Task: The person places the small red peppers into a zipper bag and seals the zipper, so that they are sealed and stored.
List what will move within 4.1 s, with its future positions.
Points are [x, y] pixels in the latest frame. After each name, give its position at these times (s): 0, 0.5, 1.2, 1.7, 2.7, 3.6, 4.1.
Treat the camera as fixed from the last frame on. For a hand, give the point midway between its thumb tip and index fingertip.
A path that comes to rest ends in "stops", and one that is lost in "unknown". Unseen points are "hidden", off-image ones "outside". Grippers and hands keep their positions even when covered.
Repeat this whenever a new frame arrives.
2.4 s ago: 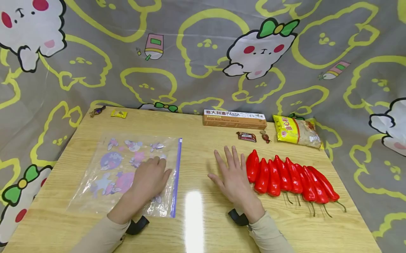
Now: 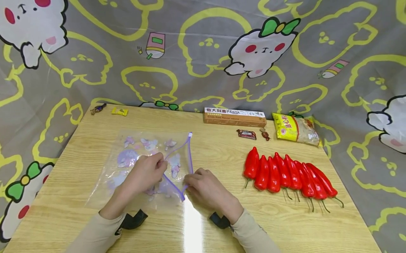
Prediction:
clear zipper bag with purple zip and cartoon print: [141, 170] [136, 168] [135, 170] [135, 170] [134, 172] [132, 171] [131, 171]
red pepper: [251, 164] [251, 164] [248, 162] [217, 158] [167, 164] stops
right hand: [192, 185] [232, 163] [251, 171] [233, 165] [185, 165] [237, 162] [270, 174]

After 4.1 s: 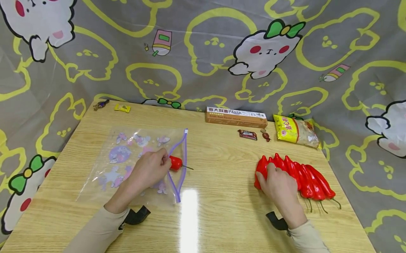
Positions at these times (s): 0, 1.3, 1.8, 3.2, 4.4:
red pepper: [261, 172] [225, 156] [186, 173] [166, 174] [166, 174]
red pepper: [272, 164] [272, 164] [272, 164] [272, 164] [270, 174]
right hand: [270, 174] [240, 161] [206, 176] [182, 172] [280, 172]

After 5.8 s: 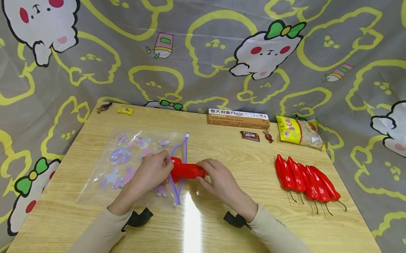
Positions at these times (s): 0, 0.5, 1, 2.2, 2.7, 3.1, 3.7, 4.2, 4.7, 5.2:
red pepper: [187, 171] [168, 169] [164, 170] hidden hidden hidden hidden [151, 170] stops
red pepper: [285, 174] [285, 174] [285, 174] [282, 168] [282, 171] [263, 163] [196, 159] [176, 154] [166, 151] [165, 152]
right hand: [204, 171] [184, 169] [183, 168] [289, 170] [289, 180] [271, 167] [212, 161] [193, 158] [185, 155] [207, 157]

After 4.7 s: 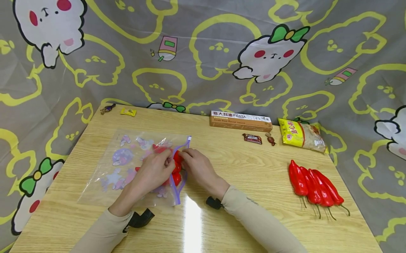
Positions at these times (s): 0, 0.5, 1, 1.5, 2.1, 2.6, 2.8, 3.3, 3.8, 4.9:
red pepper: [298, 179] [298, 179] [294, 173] [294, 177] [256, 162] [197, 181] [187, 184] [169, 188] [161, 190] [161, 189]
red pepper: [311, 187] [311, 187] [311, 187] [311, 187] [311, 187] [311, 187] [311, 187] [311, 187] [311, 187] [308, 177]
right hand: [187, 157] [209, 159] [291, 170] [304, 188] [271, 167] [217, 181] [208, 183] [190, 185] [186, 186] [311, 171]

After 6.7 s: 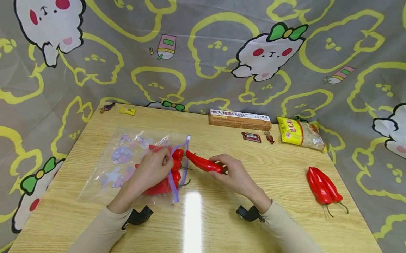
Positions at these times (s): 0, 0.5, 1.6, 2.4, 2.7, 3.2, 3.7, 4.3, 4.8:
red pepper: [205, 163] [181, 155] [161, 153] stops
red pepper: [319, 187] [319, 187] [319, 187] [319, 187] [312, 174] [311, 178] [308, 176] [264, 155] [206, 172]
right hand: [216, 167] [198, 157] [184, 157] [283, 160] [319, 170] [322, 184] [315, 179] [269, 155] [220, 173]

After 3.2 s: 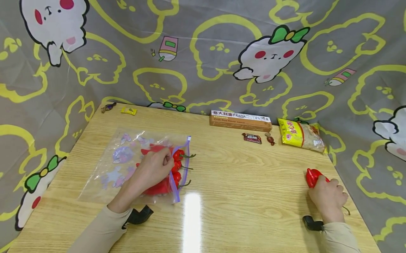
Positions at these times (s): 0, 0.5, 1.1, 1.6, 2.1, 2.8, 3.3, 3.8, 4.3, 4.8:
red pepper: [311, 180] [308, 178] [265, 157] [207, 172] [184, 177] [166, 181] [160, 183] stops
right hand: [322, 185] [315, 181] [270, 156] [221, 174] [201, 176] [186, 178] [183, 178] [233, 160] [312, 164] [327, 183]

